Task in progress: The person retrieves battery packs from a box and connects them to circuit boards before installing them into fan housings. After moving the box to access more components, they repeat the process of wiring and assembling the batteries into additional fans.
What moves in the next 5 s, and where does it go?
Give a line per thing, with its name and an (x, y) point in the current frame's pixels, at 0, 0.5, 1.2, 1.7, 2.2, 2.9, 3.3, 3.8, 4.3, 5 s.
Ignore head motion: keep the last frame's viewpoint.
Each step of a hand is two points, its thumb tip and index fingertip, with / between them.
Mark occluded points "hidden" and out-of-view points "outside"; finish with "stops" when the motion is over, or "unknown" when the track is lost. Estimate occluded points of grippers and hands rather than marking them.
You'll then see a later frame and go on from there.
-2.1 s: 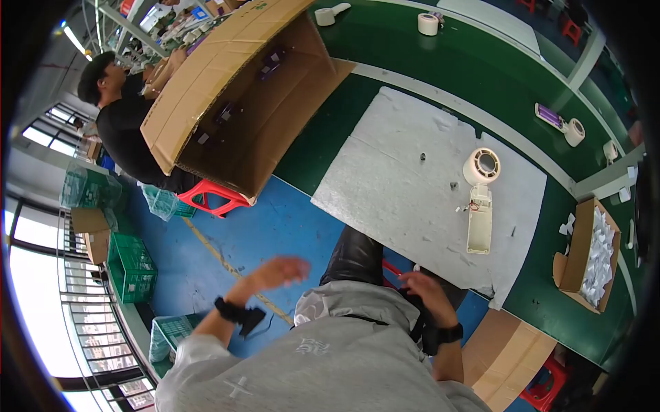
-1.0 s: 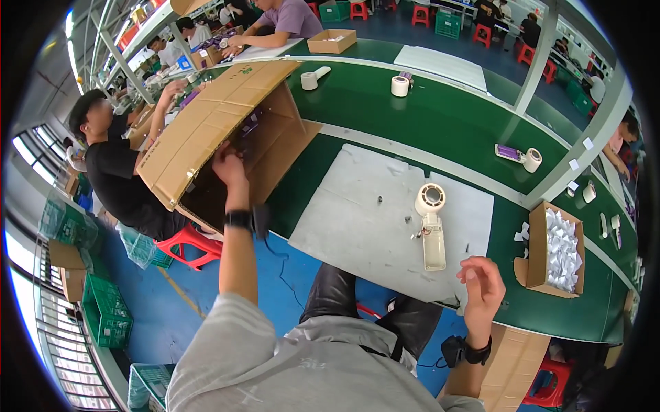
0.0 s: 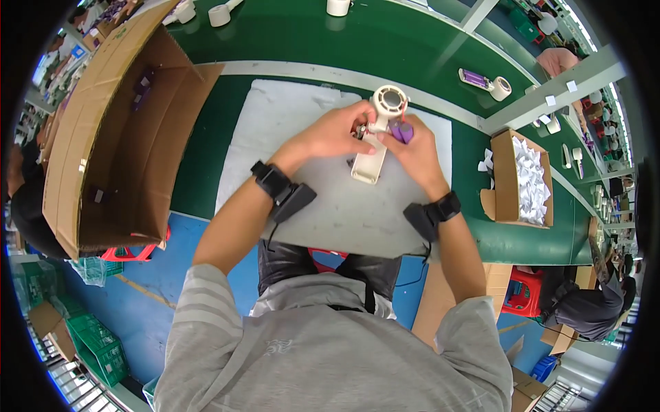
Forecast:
purple battery pack: (402, 131) (391, 158) (383, 149) (384, 155) (406, 145) (397, 162) (402, 152) (393, 156) stops
small green circuit board: (360, 130) (360, 143) (361, 138) (363, 139) (364, 139) (364, 144) (360, 146) (359, 145) (359, 133) (360, 133)
left hand: (375, 151)/(375, 129) (373, 164)/(366, 147) (366, 154)/(372, 143) (361, 148)/(372, 143) (365, 150)/(367, 143) (373, 133)/(373, 139) (372, 127)/(371, 141) (371, 132)/(365, 142) (358, 147)/(366, 131) (360, 149)/(358, 129)
right hand: (384, 135)/(394, 129) (376, 154)/(383, 143) (371, 152)/(379, 143) (374, 155)/(377, 146) (382, 143)/(389, 135) (378, 155)/(380, 151) (387, 143)/(388, 141) (377, 149)/(376, 144) stops

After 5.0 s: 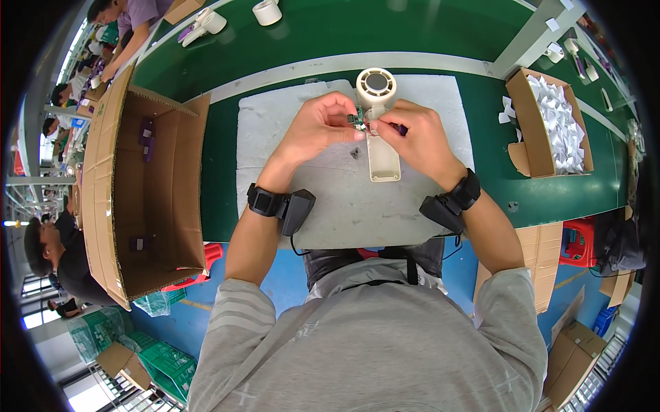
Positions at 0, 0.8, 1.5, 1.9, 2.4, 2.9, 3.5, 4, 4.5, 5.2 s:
purple battery pack: (401, 130) (403, 130) (404, 124) (405, 125) (407, 122) (414, 122) (412, 129) (413, 128) (413, 129) (413, 146)
small green circuit board: (357, 121) (368, 116) (380, 115) (381, 118) (376, 117) (380, 122) stops
left hand: (361, 137)/(354, 116) (359, 130)/(374, 105) (363, 127)/(370, 113) (366, 128)/(372, 114) (376, 135)/(376, 115) (372, 141)/(376, 117) (369, 133)/(376, 118) (370, 132)/(377, 116) (369, 131)/(379, 116) (360, 129)/(382, 117)
right hand: (378, 126)/(380, 122) (377, 126)/(378, 109) (376, 126)/(379, 102) (377, 128)/(376, 104) (379, 124)/(380, 106) (391, 125)/(387, 115) (390, 126)/(389, 116) (390, 128)/(392, 119) (391, 127)/(392, 118) (396, 152)/(391, 132)

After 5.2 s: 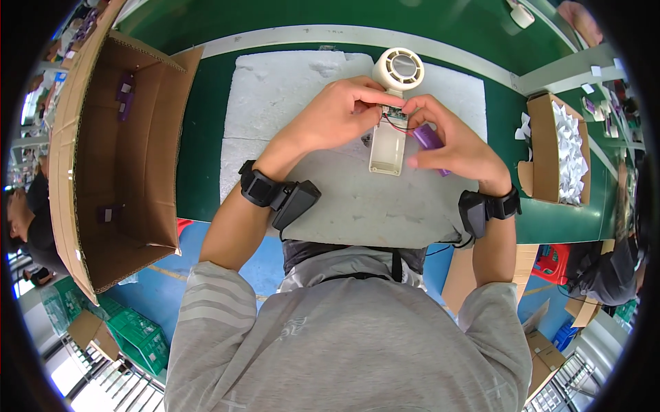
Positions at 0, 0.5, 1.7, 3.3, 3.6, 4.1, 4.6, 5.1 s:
cream handheld fan housing: (393, 105) (384, 92) (405, 91) (383, 92) (383, 91) (385, 94) (389, 93) (391, 93)
purple battery pack: (431, 144) (424, 121) (442, 118) (412, 155) (390, 158) (387, 149) (393, 141) (397, 138)
small green circuit board: (393, 111) (381, 99) (396, 95) (389, 103) stops
left hand: (372, 111)/(400, 104) (373, 112)/(391, 92) (387, 107)/(403, 90) (376, 111)/(391, 92) (373, 108)/(389, 93) (379, 108)/(392, 94) stops
right hand: (411, 146)/(409, 123) (427, 116)/(432, 106) (443, 127)/(446, 121) (425, 182)/(394, 110) (396, 178)/(383, 124) (394, 172)/(380, 126) (400, 167)/(390, 132) (399, 167)/(389, 129)

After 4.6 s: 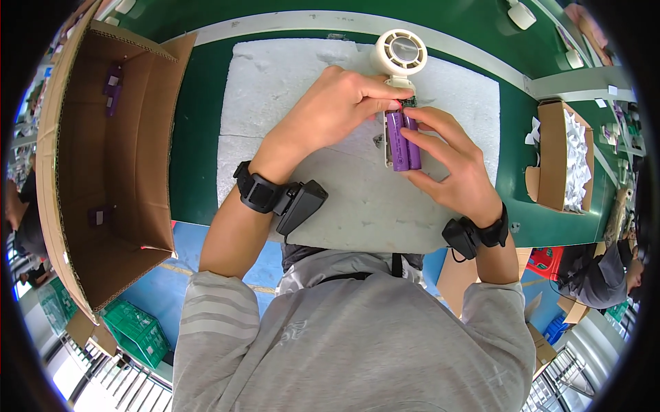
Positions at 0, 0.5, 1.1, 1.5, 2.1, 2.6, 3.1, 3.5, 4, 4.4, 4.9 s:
cream handheld fan housing: (401, 89) (402, 88) (406, 89) (407, 90) (421, 72) (550, 42) stops
purple battery pack: (403, 140) (404, 137) (404, 132) (405, 134) (410, 110) (540, 36) stops
large cardboard box: (106, 160) (106, 160) (106, 160) (106, 160) (106, 160) (106, 160) (106, 160) (106, 160) (107, 169) (123, 127) (115, 35)
left hand: (396, 104)/(408, 93) (397, 105)/(410, 93) (398, 133)/(409, 99) (399, 132)/(410, 96) (403, 109)/(414, 69) (378, 59)/(374, 35) (137, 94)/(114, 94) (117, 261)/(103, 297) (147, 264)/(133, 260) (154, 252)/(141, 251) (105, 162)/(113, 144)
right hand: (411, 169)/(404, 133) (410, 168)/(403, 130) (407, 160)/(410, 106) (406, 162)/(408, 110) (412, 133)/(422, 91) (427, 82)/(431, 63) (419, 73)/(420, 64) (419, 72)/(419, 60) (203, 39)/outside outside unknown

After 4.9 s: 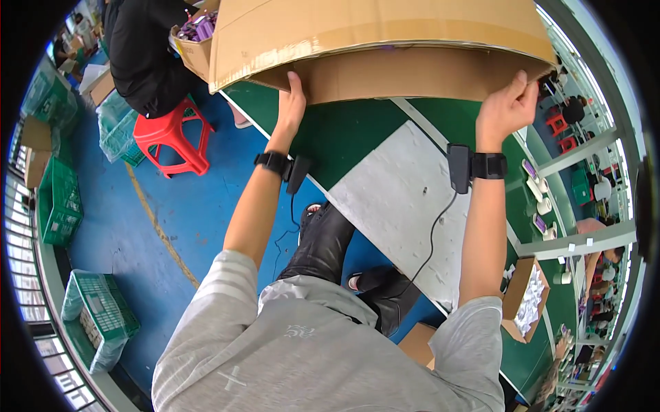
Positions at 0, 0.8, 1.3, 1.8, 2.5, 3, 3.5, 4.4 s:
large cardboard box: (382, 43) (386, 62) (397, 66) (257, 78) (256, 233) (275, 218) hidden hidden
purple battery pack: (315, 104) (315, 104) (315, 104) (315, 104) (315, 104) (315, 104) (315, 104) (327, 129)
left hand: (288, 78)/(287, 76) (296, 74)/(294, 68) (285, 64)/(282, 55) (112, 170)/(121, 149) (235, 280)/(238, 280) (248, 265)/(244, 259) (303, 226)/(303, 211) (325, 132)/(321, 112)
right hand: (523, 72)/(511, 79) (534, 137)/(525, 131) (530, 135)/(531, 146) (493, 91)/(474, 94) (292, 202)/(292, 197) (423, 300)/(421, 298) (384, 312)/(385, 311) (404, 304)/(399, 287)

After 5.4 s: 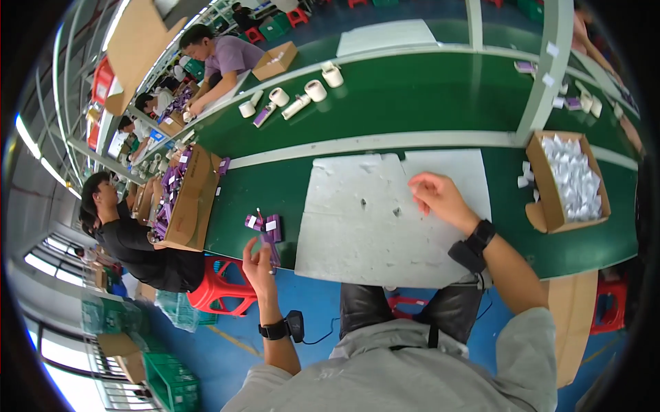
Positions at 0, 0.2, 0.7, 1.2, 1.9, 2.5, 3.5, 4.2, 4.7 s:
purple battery pack: (269, 250) (273, 240) (263, 240) (263, 235) (429, 186) (424, 189) (445, 177) (438, 185) (431, 196)
cream handheld fan housing: (306, 99) (306, 99) (306, 99) (306, 99) (339, 91) (379, 84) (511, 174) stops
cream handheld fan housing: (332, 74) (332, 74) (332, 74) (332, 74) (332, 74) (332, 74) (371, 143) (440, 193) (451, 194)
left hand: (270, 246)/(260, 238) (269, 234)/(264, 230) (253, 239)/(259, 234) (253, 238)/(262, 228) (358, 88)/(334, 69) (411, 88)/(388, 81) (371, 74)/(389, 89) (411, 199)/(412, 183) (408, 198)/(415, 189)
right hand: (409, 189)/(405, 188) (407, 197)/(402, 195) (407, 198)/(403, 198) (408, 198)/(404, 196) (410, 196)/(411, 184) (406, 202)/(407, 187) (416, 174)/(429, 163) (425, 189)/(431, 176) (426, 196)/(422, 188)

